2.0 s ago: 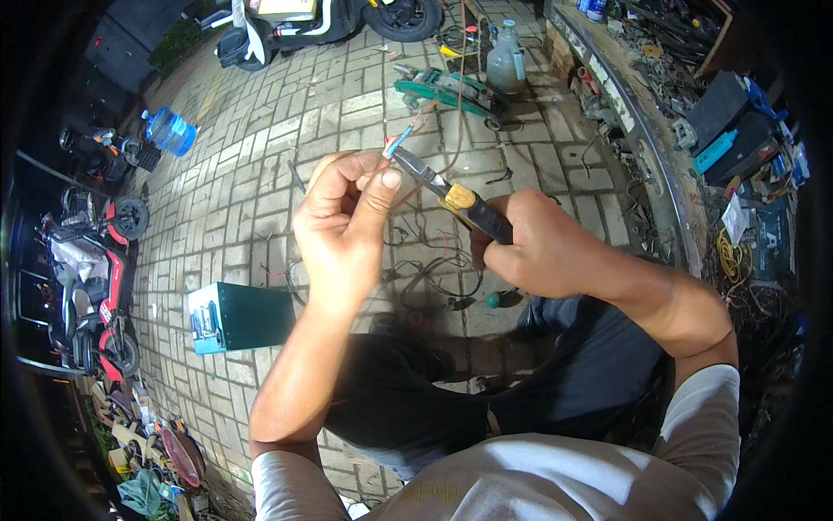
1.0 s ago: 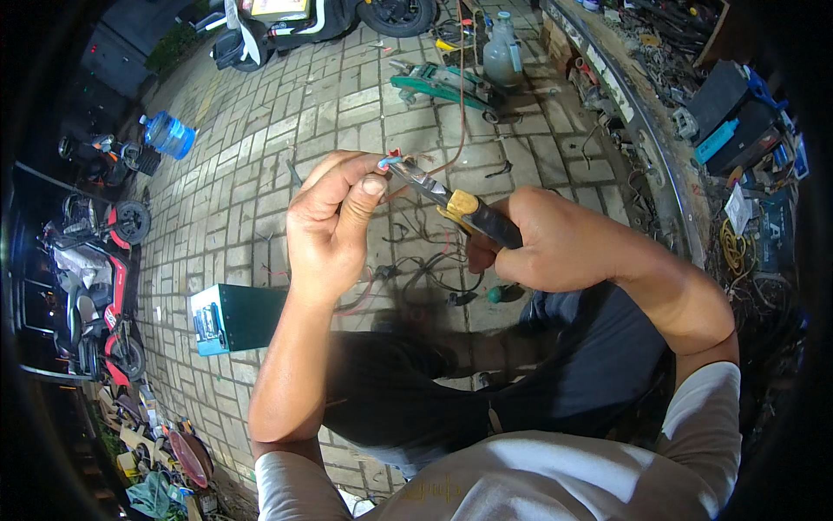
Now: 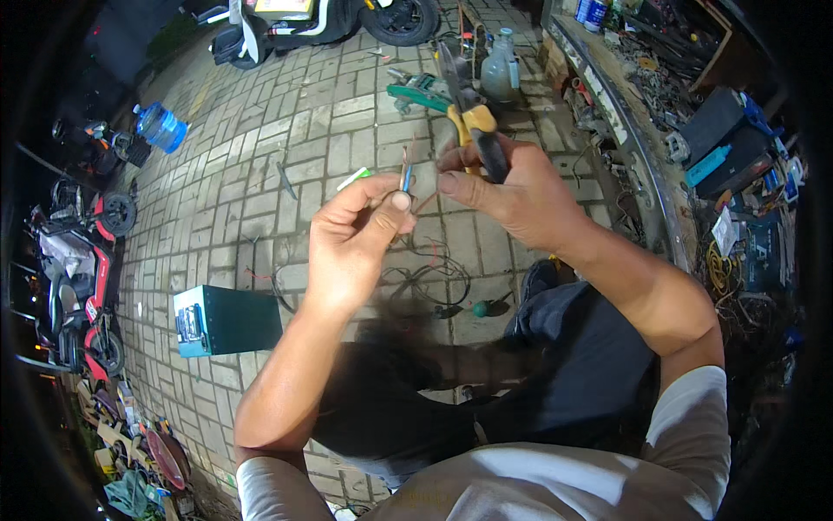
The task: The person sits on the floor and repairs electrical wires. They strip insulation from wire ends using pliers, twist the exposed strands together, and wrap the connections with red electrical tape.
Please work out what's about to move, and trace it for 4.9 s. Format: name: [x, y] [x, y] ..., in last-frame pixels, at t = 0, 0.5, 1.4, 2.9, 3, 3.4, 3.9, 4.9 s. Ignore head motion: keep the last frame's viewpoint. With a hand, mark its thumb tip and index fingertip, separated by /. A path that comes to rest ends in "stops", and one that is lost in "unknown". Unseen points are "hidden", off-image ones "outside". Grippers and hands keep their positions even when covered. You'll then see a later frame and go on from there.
yellow and black pliers: [471, 117] [440, 134] [456, 145] [443, 178] [445, 177] [439, 170] [444, 197] [434, 208]
orange power cable: [420, 208] [404, 233] [398, 221] [420, 224] [422, 224] [399, 216] [459, 139] [467, 144]
left hand: [398, 198]/[405, 184] [378, 173]/[389, 184] [364, 179]/[364, 176] [376, 190]/[386, 209] [376, 190]/[389, 199] [374, 182]/[369, 174] [435, 209]/[418, 204] [411, 209]/[386, 219]
right hand: [445, 186]/[453, 181] [423, 187]/[427, 182] [458, 191]/[457, 181] [480, 202]/[462, 177] [483, 200]/[466, 181] [475, 195]/[467, 178] [463, 230]/[457, 214] [442, 242]/[436, 212]

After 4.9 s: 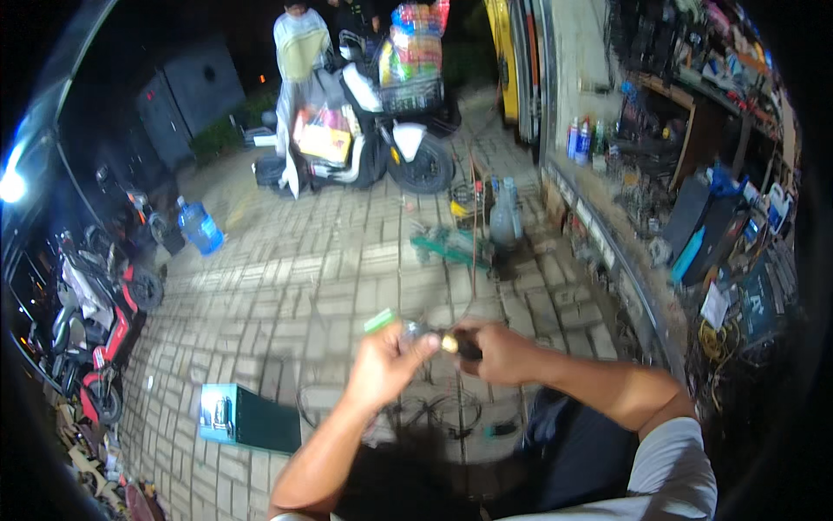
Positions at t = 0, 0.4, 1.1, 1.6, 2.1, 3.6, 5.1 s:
yellow and black pliers: [450, 343] [457, 329] [517, 326] [533, 371] stops
orange power cable: [472, 297] [478, 292] [439, 352] [442, 360] [431, 327] [464, 342] [539, 336]
left hand: [433, 342]/[416, 349] [447, 321]/[407, 346] [402, 312]/[413, 320] [432, 325]/[432, 326] [396, 311]/[402, 307] [443, 358]/[438, 327] [451, 402]/[446, 396]
right hand: [455, 366]/[451, 345] [454, 359]/[454, 345] [515, 344]/[530, 340] [452, 335]/[449, 300] [431, 333]/[431, 345] [466, 345]/[467, 344] [524, 287]/[524, 297]

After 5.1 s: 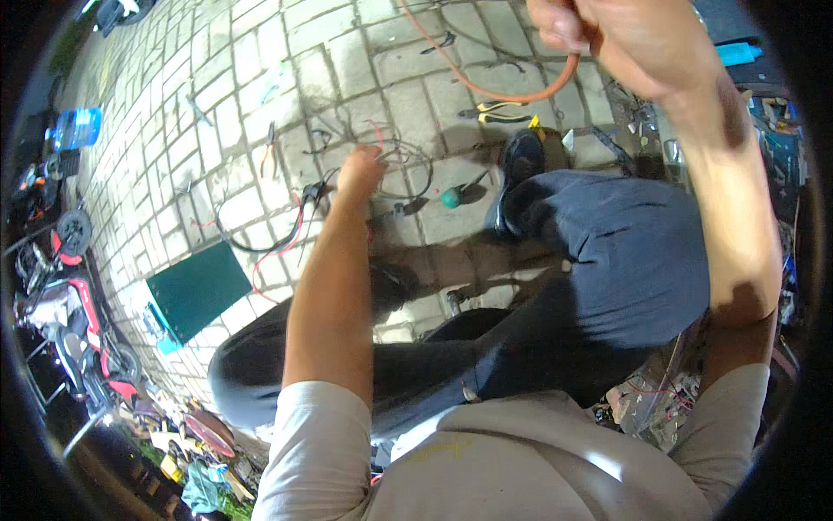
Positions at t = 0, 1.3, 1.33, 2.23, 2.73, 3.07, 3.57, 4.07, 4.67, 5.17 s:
orange power cable: [547, 91] [532, 90] [535, 88] [416, 169] [370, 178] [263, 199] [340, 165] [376, 191] [439, 108] [408, 123]
short black plug cable with red and black leads: [388, 193] [388, 191] [386, 188] [70, 335] [151, 514] [157, 432] [234, 392] [244, 397] [353, 220] [342, 132]
left hand: [382, 164]/[375, 156] [377, 178]/[382, 171] [374, 178]/[378, 173] [95, 221]/[122, 174] [90, 322]/[119, 283] [120, 296]/[146, 241] [122, 236]/[158, 170] [102, 200]/[125, 170] [49, 244]/[61, 187] unknown
right hand: outside outside outside [340, 11]/[243, 15] [190, 60]/[264, 83] [94, 84]/[141, 90] [141, 79]/[164, 73] [164, 97]/[182, 91] unknown

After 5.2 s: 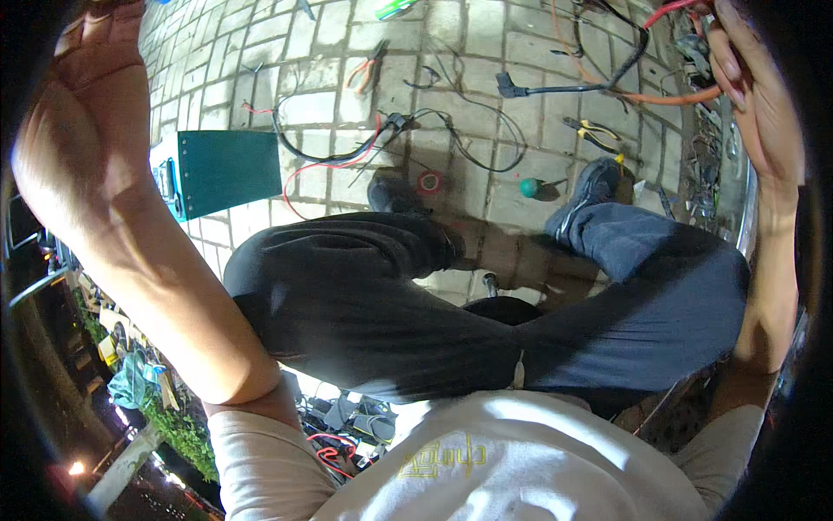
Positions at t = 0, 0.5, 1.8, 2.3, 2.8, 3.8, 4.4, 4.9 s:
orange power cable: [670, 99] [656, 106] [640, 76] [671, 95] [647, 85] [641, 82] [642, 62] [641, 12]
short black plug cable with red and black leads: [625, 68] [578, 77] [595, 99] [628, 80] [600, 60] [607, 71] [559, 155] [563, 145]

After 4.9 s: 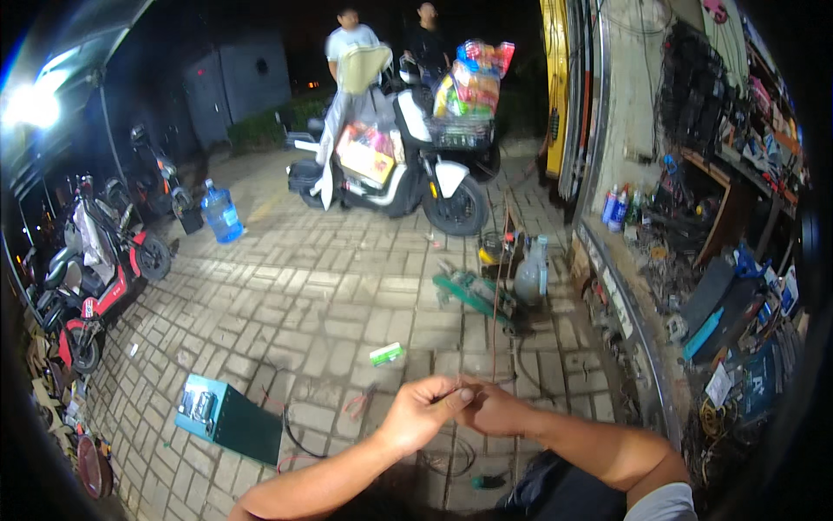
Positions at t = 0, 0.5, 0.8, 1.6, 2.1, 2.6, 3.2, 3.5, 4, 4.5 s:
orange power cable: [492, 371] [493, 416] [504, 413] [498, 414] [494, 408] [493, 404] [487, 405] [486, 408] [483, 409] [481, 413]
short black plug cable with red and black leads: [453, 440] [430, 443] [437, 436] [425, 434] [430, 428] [451, 432] [441, 417] [447, 421] [458, 427] [449, 420]
left hand: [463, 393]/[470, 387] [441, 370]/[444, 379] [430, 355]/[430, 362] [439, 378]/[446, 377] [440, 378]/[446, 370] [451, 374]/[456, 363] [447, 380]/[454, 371] [453, 381]/[457, 378] [452, 387]/[455, 384] [449, 386]/[445, 387]
right hand: [451, 417]/[443, 397] [457, 388]/[456, 400] [472, 375]/[470, 387] [472, 375]/[469, 385] [475, 362]/[468, 366] [476, 365]/[472, 367] [463, 380]/[456, 381] [463, 383]/[461, 385] [468, 379]/[467, 390] [461, 373]/[461, 390]

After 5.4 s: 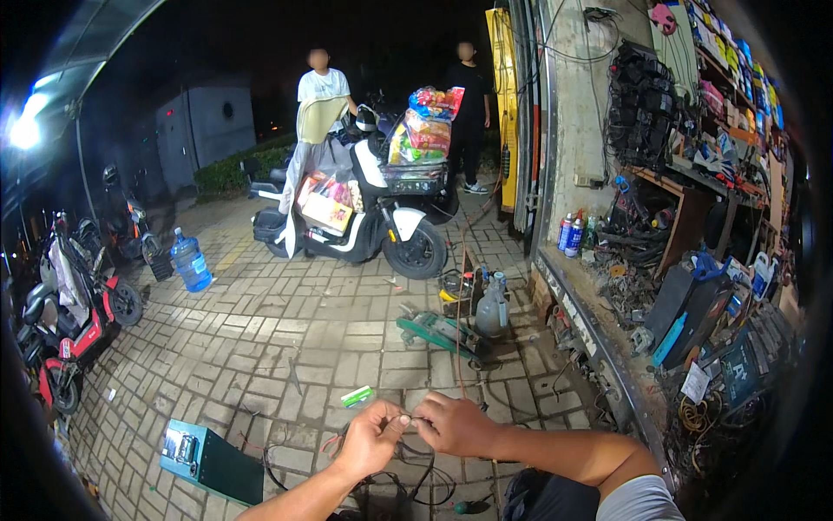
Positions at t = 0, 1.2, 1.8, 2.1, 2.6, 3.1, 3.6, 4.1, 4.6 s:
orange power cable: [459, 384] [449, 442] [454, 385] [453, 408] [461, 400] stops
short black plug cable with red and black leads: [416, 451] [438, 468] [421, 440] [457, 455] [439, 459] [428, 444] [429, 462] [450, 466] [431, 451]
left hand: [405, 420]/[402, 424] [421, 428]/[421, 426] [407, 408]/[410, 412] [409, 440]/[421, 418] [421, 444]/[415, 440] [416, 424]/[414, 430] [417, 438]/[417, 411] [416, 415]/[413, 433] [418, 436]/[416, 421]
right hand: [418, 426]/[421, 415] [428, 423]/[415, 431] [417, 422]/[427, 419] [428, 434]/[429, 443] [430, 449]/[435, 455] [435, 435]/[432, 427] [433, 431]/[434, 428] [436, 429]/[432, 421] [433, 431]/[443, 427]

